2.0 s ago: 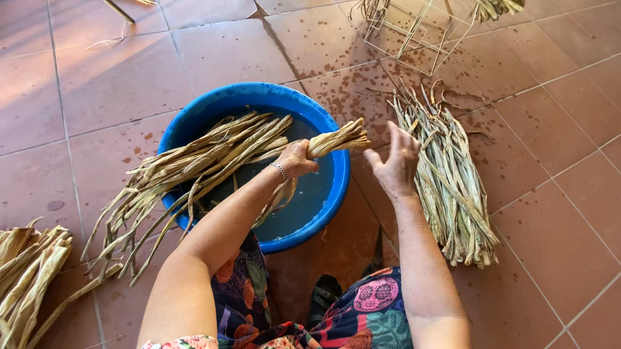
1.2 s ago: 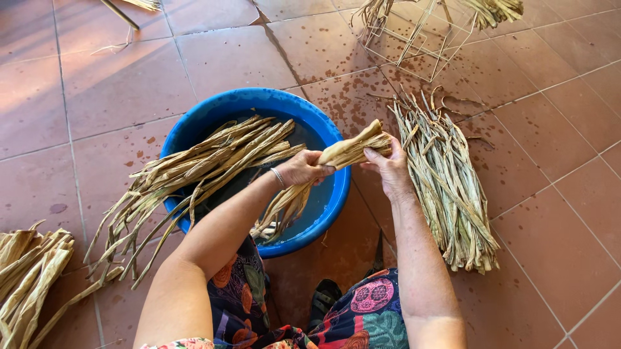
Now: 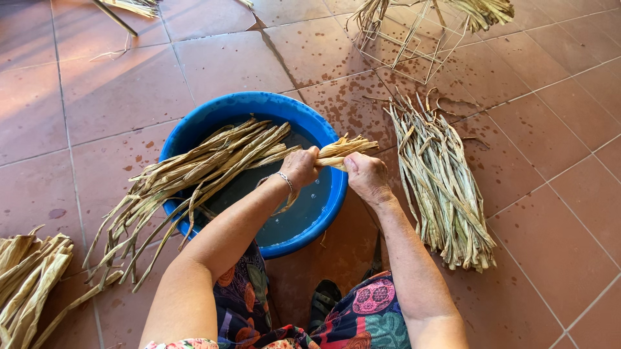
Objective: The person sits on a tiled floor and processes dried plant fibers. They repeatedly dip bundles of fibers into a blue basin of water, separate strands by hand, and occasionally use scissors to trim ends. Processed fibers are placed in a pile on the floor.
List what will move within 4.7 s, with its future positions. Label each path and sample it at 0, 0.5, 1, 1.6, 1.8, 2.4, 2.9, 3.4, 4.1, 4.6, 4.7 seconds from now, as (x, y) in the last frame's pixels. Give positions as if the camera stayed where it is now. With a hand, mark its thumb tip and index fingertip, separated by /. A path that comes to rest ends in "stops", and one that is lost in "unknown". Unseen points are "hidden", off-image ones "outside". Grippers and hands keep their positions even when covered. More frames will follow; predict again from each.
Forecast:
bundle of dried plant stalks: (303, 167) (303, 182) (307, 178) (315, 175) (318, 177) (335, 162) (353, 152) (349, 155) (325, 153) (319, 216) (325, 216)
left hand: (320, 166)/(314, 158) (322, 181)/(327, 168) (327, 173)/(330, 159) (332, 175)/(336, 157) (326, 185)/(334, 171) (327, 182)/(326, 172) (291, 177)/(288, 176) (264, 182)/(259, 179) (243, 171)/(238, 164) (231, 194)/(233, 188) (270, 164)/(266, 161)
right hand: (348, 158)/(349, 159) (344, 158)/(350, 153) (350, 151)/(348, 145) (351, 148)/(346, 147) (352, 148)/(347, 141) (393, 119)/(386, 125) (474, 129)/(462, 131) (457, 135)/(449, 138) (434, 145)/(429, 143) (411, 196)/(405, 191) (425, 224)/(420, 218)

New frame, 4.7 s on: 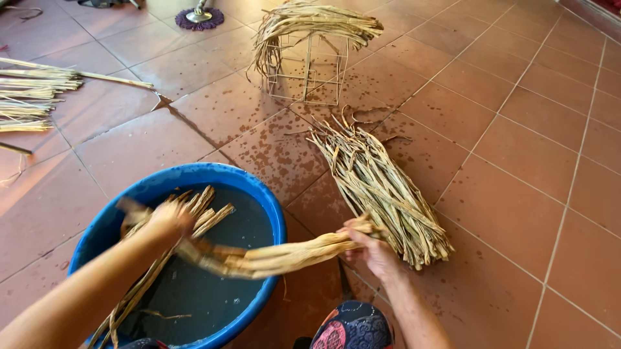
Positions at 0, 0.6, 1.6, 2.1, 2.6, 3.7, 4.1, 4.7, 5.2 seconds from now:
bundle of dried plant stalks: (257, 262) (387, 167) (386, 177) (382, 175) (382, 175) hidden hidden hidden hidden
single dried plant stalk: hidden hidden hidden hidden hidden (191, 249) (193, 307) (158, 329) (151, 328)
left hand: (190, 227)/(185, 226) (273, 253)/(278, 246) (250, 258)/(252, 249) (245, 261)/(246, 254) (255, 259)/(256, 251) (201, 244)/(201, 246) (229, 285)/(232, 283) (230, 249)/(236, 253) (231, 257)/(234, 267)
right hand: (349, 232)/(345, 226) (425, 204)/(422, 203) (426, 231)/(418, 231) (412, 229)/(416, 233) (348, 197)/(347, 194) (237, 230)/(232, 238) (249, 226)/(251, 223) (229, 242)/(224, 246) (227, 254)/(228, 247)

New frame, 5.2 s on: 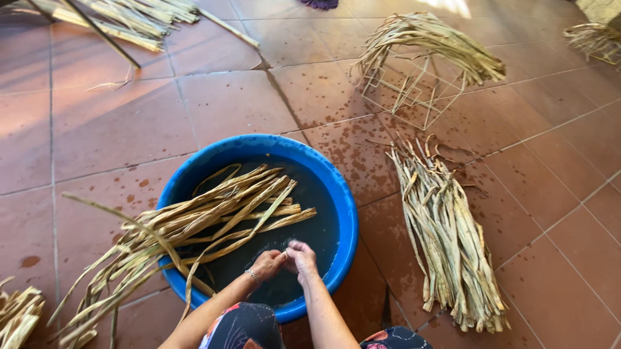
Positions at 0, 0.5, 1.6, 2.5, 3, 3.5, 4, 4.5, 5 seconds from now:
single dried plant stalk: (202, 286) (184, 272) (195, 260) (210, 268) (210, 295) (211, 297) (215, 291) (205, 287) (184, 281)
left hand: (290, 253)/(287, 263) (267, 260)/(267, 259) (260, 240)/(259, 234) (265, 247)/(263, 246) (278, 258)/(280, 252) (286, 258)/(284, 256) (282, 254)/(281, 255) (278, 258)/(276, 260) (284, 254)/(283, 266)
right hand: (288, 249)/(290, 242) (296, 263)/(292, 255) (284, 252)/(280, 251) (285, 256)/(284, 259) (289, 254)/(289, 256) (290, 255)/(291, 258) (289, 259)/(290, 262) (287, 261)/(291, 257) (311, 237)/(308, 239)

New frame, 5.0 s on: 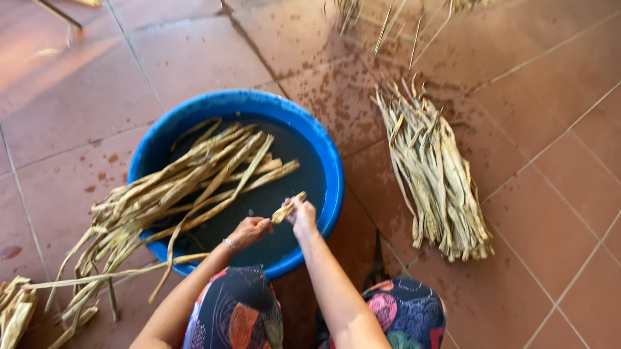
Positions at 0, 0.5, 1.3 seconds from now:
single dried plant stalk: (170, 262) (173, 274) (233, 251)
left hand: (268, 223)/(269, 234) (277, 227)/(276, 238) (255, 236)/(250, 246)
right hand: (294, 203)/(291, 205) (278, 214)/(273, 215) (343, 170)/(338, 175)

